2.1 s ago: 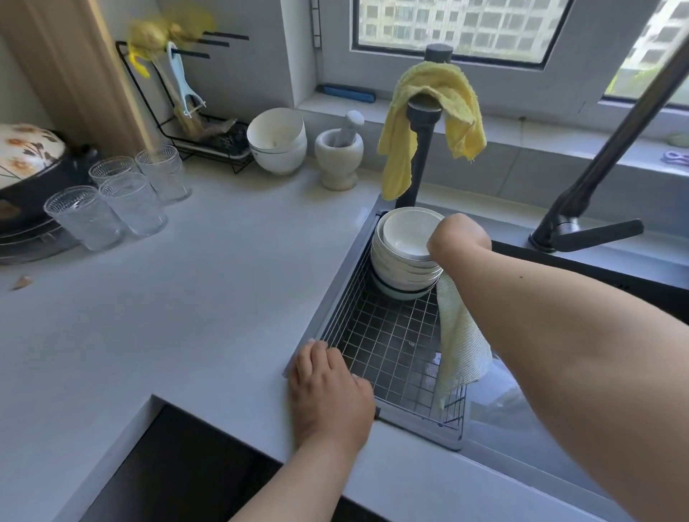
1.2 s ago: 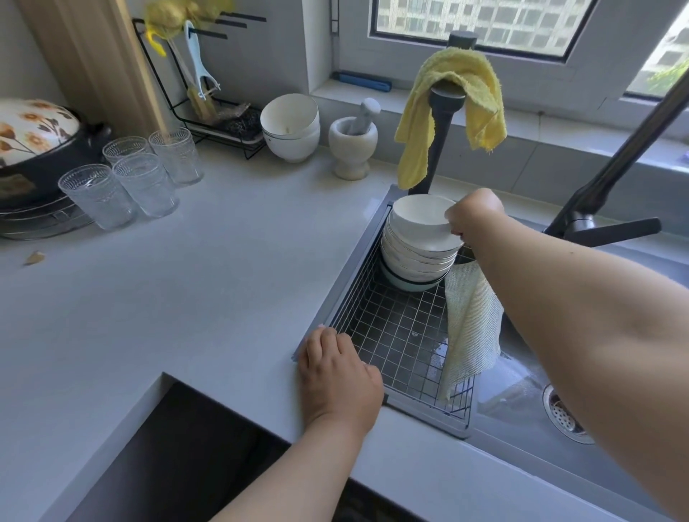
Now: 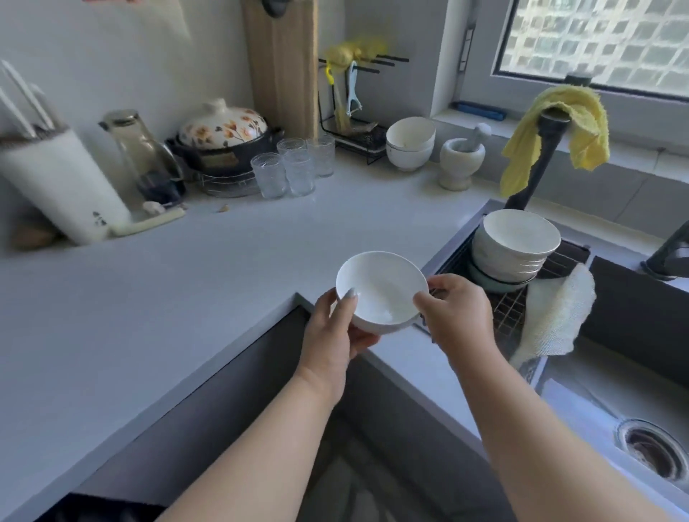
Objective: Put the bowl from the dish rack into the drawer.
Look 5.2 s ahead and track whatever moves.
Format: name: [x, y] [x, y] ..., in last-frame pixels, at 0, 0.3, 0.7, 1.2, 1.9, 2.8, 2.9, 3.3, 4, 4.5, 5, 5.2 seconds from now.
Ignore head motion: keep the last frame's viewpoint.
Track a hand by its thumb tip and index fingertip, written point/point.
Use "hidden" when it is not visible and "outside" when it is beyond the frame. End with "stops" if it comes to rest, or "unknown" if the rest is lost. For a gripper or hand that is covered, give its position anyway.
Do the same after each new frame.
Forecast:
small white bowl: [381, 291] [234, 362] outside outside outside outside outside outside outside outside hidden hidden
left hand: [356, 286]/[355, 281] [189, 363]/[217, 358] outside unknown
right hand: [421, 297]/[416, 287] [267, 344]/[263, 347] outside outside outside outside outside outside outside outside outside [208, 443]/[206, 452]

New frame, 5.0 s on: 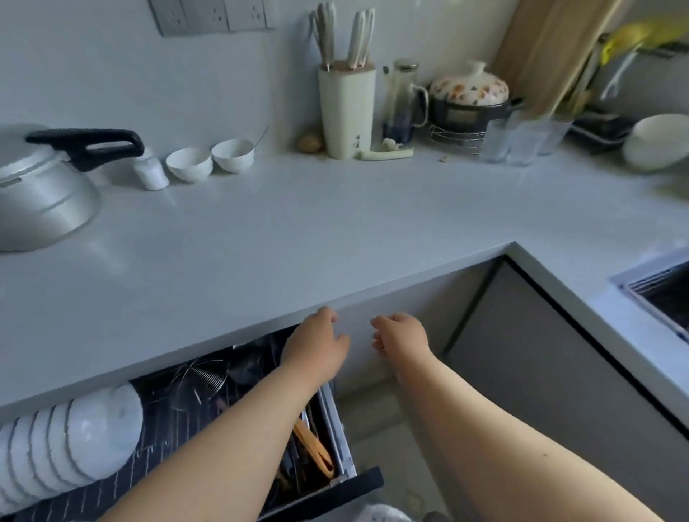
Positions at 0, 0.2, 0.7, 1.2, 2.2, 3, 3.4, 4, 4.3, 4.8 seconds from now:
white bowl with thin dark rim: hidden outside outside outside outside outside [599, 233] [401, 275] [300, 322] [159, 449]
left hand: [344, 328]/[336, 312] [425, 308]/[414, 291] [610, 288]/[587, 254] [680, 304]/[655, 266] [678, 296]/[662, 258] [647, 233]/[641, 245] [580, 217]/[585, 226] [364, 264]/[381, 268] [253, 325]/[274, 330] [33, 485]/[46, 488]
right hand: [374, 323]/[379, 327] [465, 310]/[464, 314] [684, 316]/[686, 317] outside outside outside [660, 252]/[655, 249] [445, 267]/[426, 274] [331, 311]/[324, 319] [175, 426]/[184, 428]

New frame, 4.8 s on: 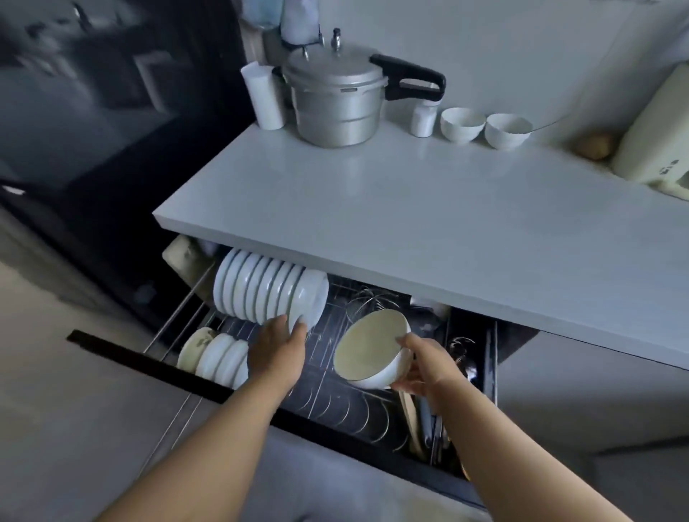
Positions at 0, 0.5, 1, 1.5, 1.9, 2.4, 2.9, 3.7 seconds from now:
white bowl with thin dark rim: [374, 350] [297, 366] [276, 378] [272, 374] [272, 379] [272, 366] [272, 366] hidden
left hand: [298, 316]/[291, 322] [237, 334]/[218, 310] [246, 339]/[228, 311] [246, 339]/[229, 312] [247, 341]/[232, 324] [244, 341]/[234, 335] [365, 327]/[358, 314] outside
right hand: [394, 342]/[395, 348] [304, 356]/[324, 360] [267, 366]/[300, 370] [271, 368]/[292, 367] [263, 367]/[288, 374] [278, 351]/[294, 363] [386, 334]/[384, 340] outside

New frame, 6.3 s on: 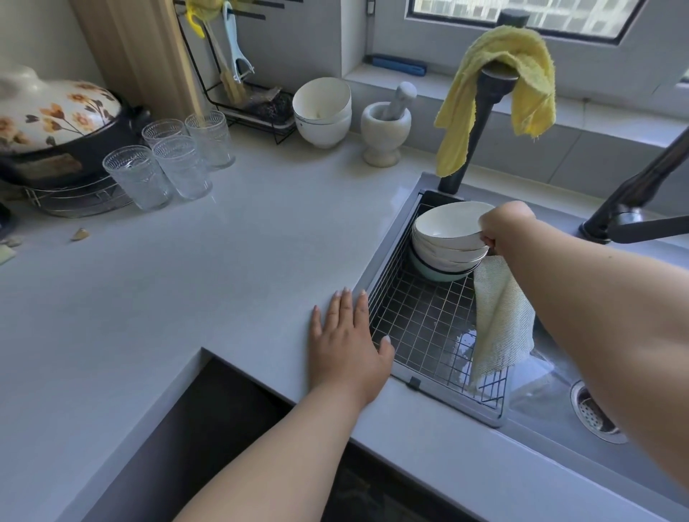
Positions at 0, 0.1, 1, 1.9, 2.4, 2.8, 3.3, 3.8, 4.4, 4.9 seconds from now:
white bowl with thin dark rim: hidden [458, 221] [362, 322] hidden hidden hidden hidden hidden hidden hidden
left hand: [383, 329]/[359, 283] [384, 330]/[359, 283] [314, 303]/[326, 295] outside unknown

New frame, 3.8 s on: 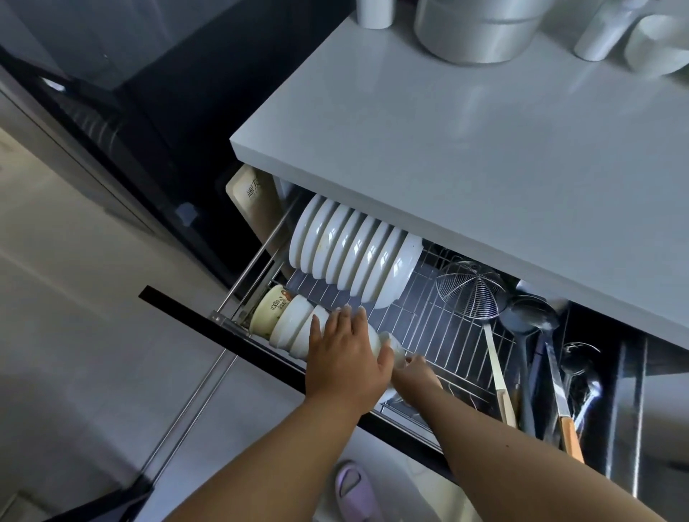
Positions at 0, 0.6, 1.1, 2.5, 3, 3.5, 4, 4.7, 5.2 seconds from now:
white bowl with thin dark rim: [392, 366] [393, 375] [407, 374] stops
left hand: [388, 335]/[360, 300] [389, 339]/[361, 318] [391, 343]/[372, 343] outside outside outside outside outside outside
right hand: [377, 363]/[407, 359] [396, 343]/[413, 346] [495, 369]/[499, 378] outside unknown

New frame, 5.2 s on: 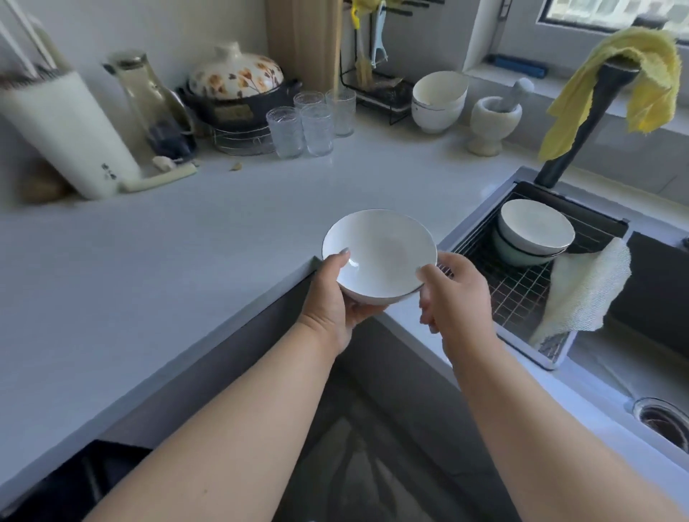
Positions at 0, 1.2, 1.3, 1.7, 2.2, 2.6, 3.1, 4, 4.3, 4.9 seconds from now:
white bowl with thin dark rim: [379, 256] outside outside outside outside outside outside outside outside hidden
left hand: [349, 250]/[363, 250] outside outside outside outside outside outside outside outside [43, 492]/[50, 458]
right hand: [425, 275]/[421, 256] outside outside outside outside outside outside outside outside [116, 446]/[121, 460]

